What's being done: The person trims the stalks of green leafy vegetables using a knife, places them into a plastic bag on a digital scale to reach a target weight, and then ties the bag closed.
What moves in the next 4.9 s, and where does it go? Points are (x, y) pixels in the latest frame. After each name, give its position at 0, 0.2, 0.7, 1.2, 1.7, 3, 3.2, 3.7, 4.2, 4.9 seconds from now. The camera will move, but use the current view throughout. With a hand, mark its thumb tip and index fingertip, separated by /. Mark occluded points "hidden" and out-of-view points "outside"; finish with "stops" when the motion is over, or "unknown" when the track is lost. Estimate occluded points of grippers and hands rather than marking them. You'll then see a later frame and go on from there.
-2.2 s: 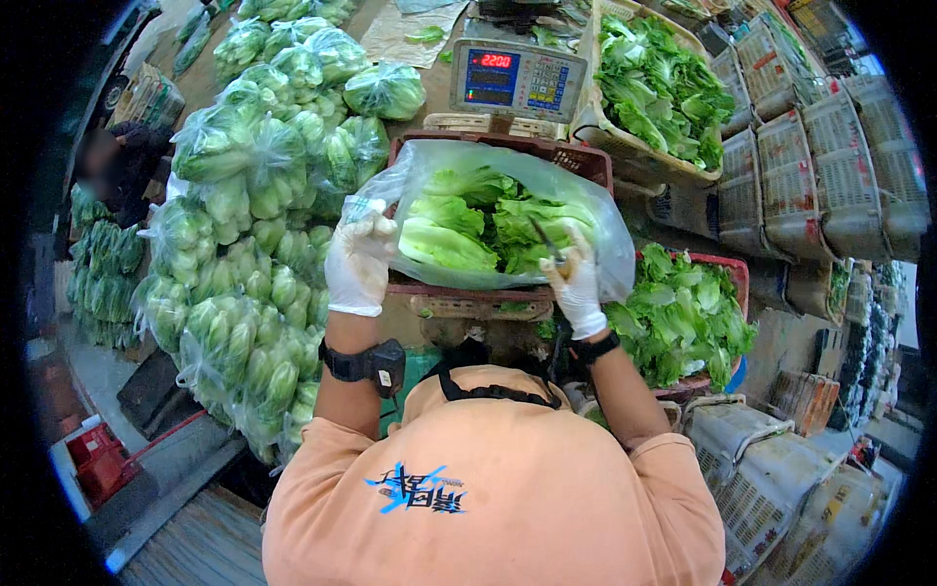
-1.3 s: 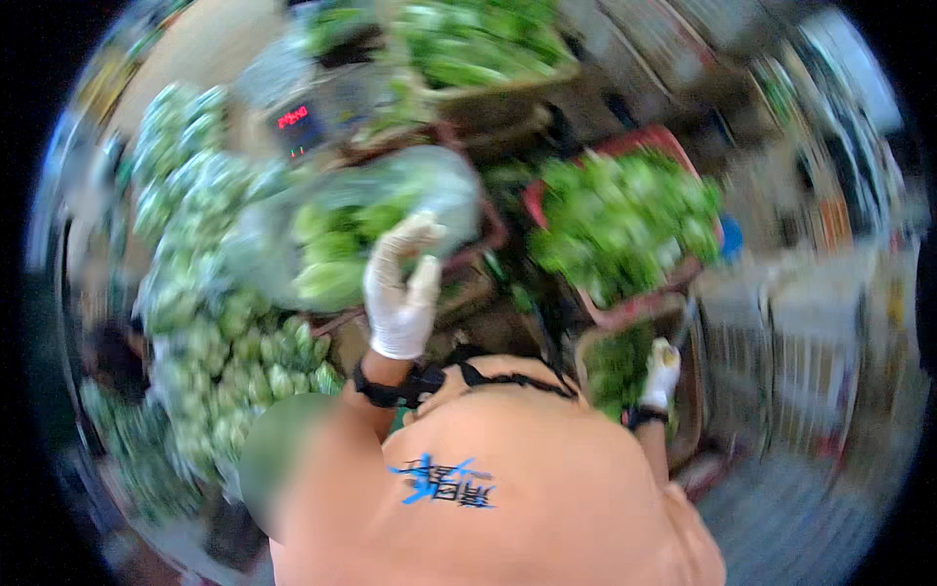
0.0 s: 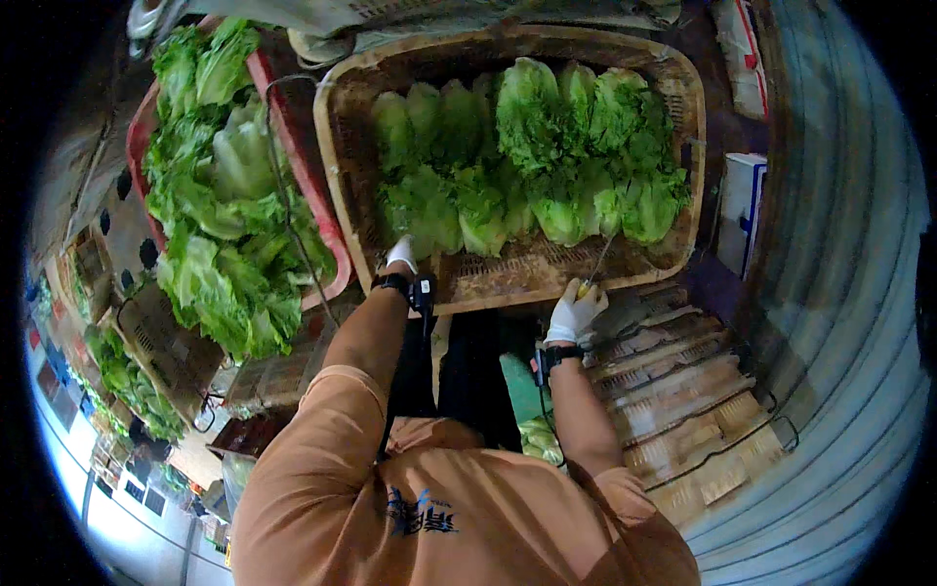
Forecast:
knife with yellow handle: (596, 271) (601, 265) (600, 266) (591, 266) (608, 242) (195, 464) (195, 417) (134, 407) (141, 413) (111, 393)
large romaine lettuce head: (527, 111) (527, 111) (527, 111) (526, 140) (486, 176) (243, 480) (236, 469) (223, 430) (220, 435) (238, 405)
left hand: (415, 233)/(420, 234) (424, 256)/(417, 248) (506, 108)/(482, 89) (518, 117)/(495, 97) (475, 198)/(455, 134) (214, 516)/(195, 426) (210, 506)/(197, 425) (190, 461)/(188, 392) (181, 444)/(188, 385) (183, 408)/(193, 365)
right hand: (575, 279)/(591, 284) (576, 278)/(591, 284) (583, 275)/(592, 285) (578, 277)/(585, 283) (581, 259)/(601, 256) (185, 445)/(164, 448) (179, 390)/(163, 391) (152, 440)/(151, 397) (159, 436)/(152, 393) (114, 405)/(119, 374)

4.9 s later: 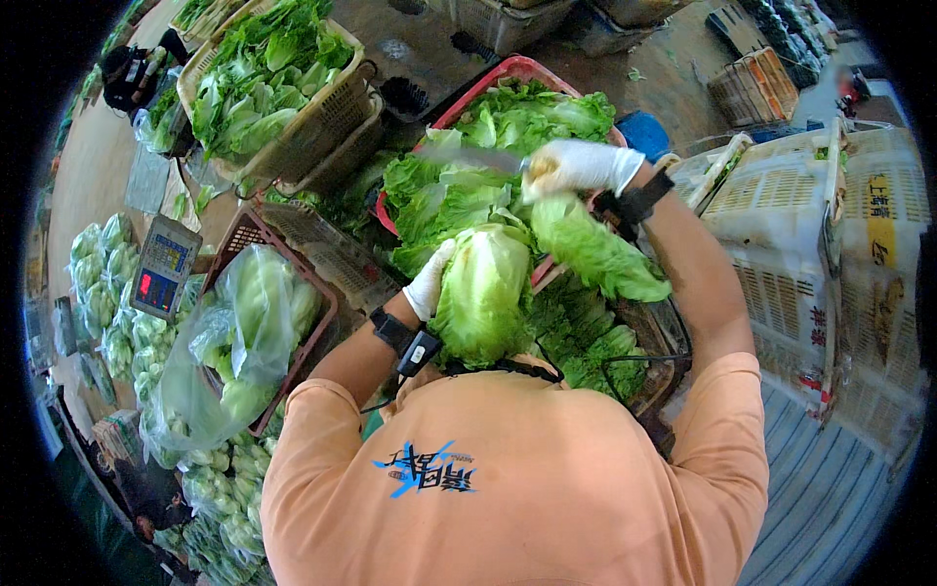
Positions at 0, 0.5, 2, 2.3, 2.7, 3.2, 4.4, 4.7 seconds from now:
knife with yellow handle: (486, 158) (560, 194) (650, 114) (600, 151) (636, 174) (538, 157) (558, 108) (557, 127)
large romaine lettuce head: (482, 293) (497, 263) (529, 292) (518, 277) (538, 286) (513, 288) (502, 296) (479, 276)
outer lettuce leaf: hidden hidden hidden hidden hidden (582, 286) (457, 162) hidden
left hand: (452, 235)/(486, 240) (482, 215)/(482, 202) (477, 257)/(523, 262) (488, 286)/(500, 247) (495, 271)/(522, 241) (483, 276)/(512, 266) (477, 290)/(504, 272) (452, 255)/(480, 249)
right hand: (531, 199)/(530, 195) (532, 255)/(528, 221) (601, 174)/(602, 171) (579, 195)/(571, 194) (587, 214)/(588, 211) (551, 219)/(556, 194) (530, 168)/(535, 165) (542, 175)/(540, 172)

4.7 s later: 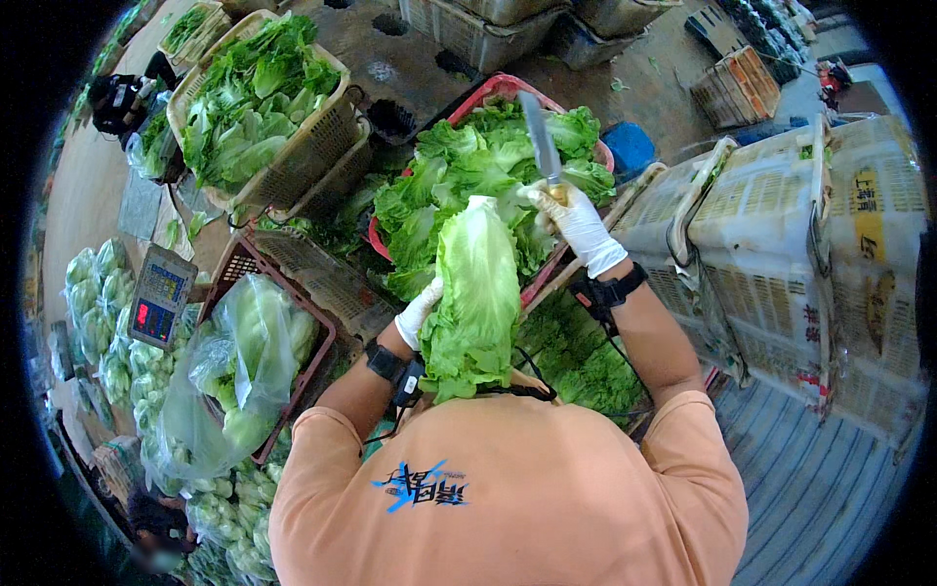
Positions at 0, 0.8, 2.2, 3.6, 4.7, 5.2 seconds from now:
knife with yellow handle: (543, 146) (629, 223) (535, 280) (696, 270) hidden hidden
large romaine lettuce head: (473, 300) (544, 244) (503, 326) (451, 380) (307, 517) (286, 510)
left hand: (446, 281)/(472, 273) (508, 283)/(488, 226) (499, 308)/(515, 277) (433, 389)/(438, 354) (304, 544)/(299, 516) (288, 541)/(276, 510)
right hand: (531, 196)/(528, 193) (610, 260)/(623, 210) (579, 294)/(574, 270) (696, 269)/(704, 259) (247, 311)/(245, 276) (280, 336)/(241, 306)

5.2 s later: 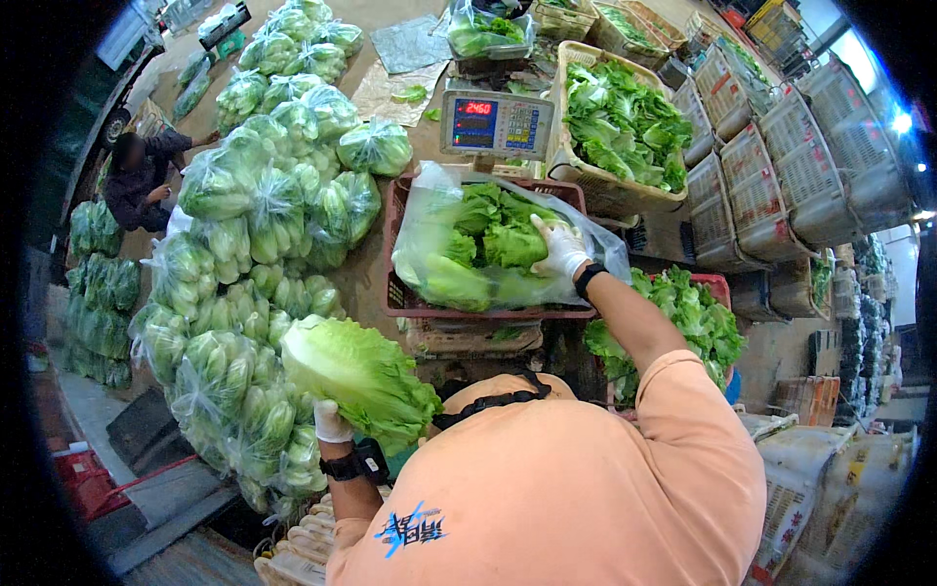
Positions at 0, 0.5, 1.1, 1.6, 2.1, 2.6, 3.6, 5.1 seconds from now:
clear plastic bag of lettuce: (495, 242) (495, 242) (495, 242) (495, 242) (495, 242) (511, 229) (493, 247) (487, 258)
large romaine lettuce head: (359, 378) (524, 272) (537, 250) (538, 255) (538, 255) (539, 226) hidden hidden
small romaine lettuce head: (520, 239) (622, 206) (702, 362) (659, 320) (664, 303) hidden hidden hidden
left hand: (324, 404)/(335, 364) (519, 331)/(496, 217) (524, 265)/(536, 225) (505, 323)/(502, 318) (469, 293)/(443, 242) (429, 162)/(426, 180) (491, 234)/(483, 228) (479, 297)/(483, 306)
right hand: (534, 271)/(533, 219) (621, 240)/(618, 216) (701, 376)/(706, 369) (664, 320)/(678, 331) (666, 289)/(692, 290) (642, 175)/(604, 170) (564, 257)/(561, 258) (567, 208)/(563, 206)

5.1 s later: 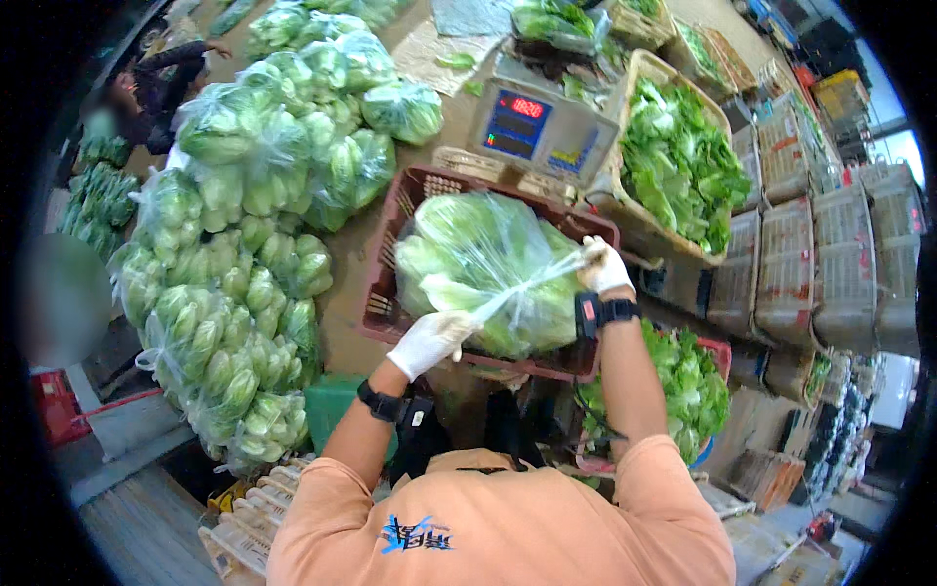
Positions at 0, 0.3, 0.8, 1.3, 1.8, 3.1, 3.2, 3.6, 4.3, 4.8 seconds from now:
clear plastic bag of lettuce: (490, 274) (518, 262) (476, 267) (479, 264) (482, 269) (497, 261) (508, 266) (457, 402) (376, 195) (536, 299)
left hand: (469, 332)/(470, 341) (521, 312)/(516, 324) (453, 306)/(467, 321) (545, 277)/(557, 236) (473, 284)/(475, 292) (518, 379)/(497, 367) (524, 442)/(497, 407) (360, 572)/(316, 523) (326, 449)/(335, 449) (392, 503)/(400, 504)
right hand: (594, 238)/(591, 236) (616, 219)/(617, 227) (590, 241)/(581, 221) (523, 306)/(515, 289) (551, 280)/(546, 291) (651, 216)/(646, 218) (659, 206)/(653, 212) unknown

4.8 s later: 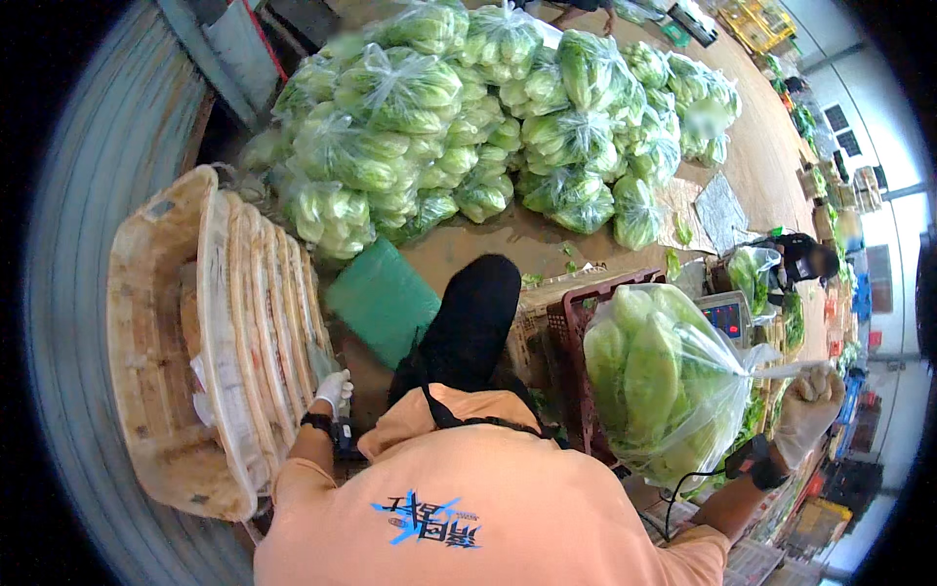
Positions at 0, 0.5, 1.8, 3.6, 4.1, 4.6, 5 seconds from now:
clear plastic bag of lettuce: (666, 381) (669, 385) (644, 167) hidden hidden hidden hidden
empty clear plastic bag: hidden hidden hidden (224, 412) (239, 419) (175, 422) (84, 445)
left hand: (346, 370)/(348, 379) (273, 350)/(276, 357) (366, 188)/(359, 201) (588, 340)/(580, 327) (594, 354)/(587, 342) (556, 413)/(553, 403) (492, 473)/(488, 467)
right hand: (836, 372)/(832, 380) (781, 421)/(780, 415) (627, 174)/(628, 176) (203, 407)/(204, 391) (240, 421)/(232, 422) (156, 407)/(156, 398) unknown

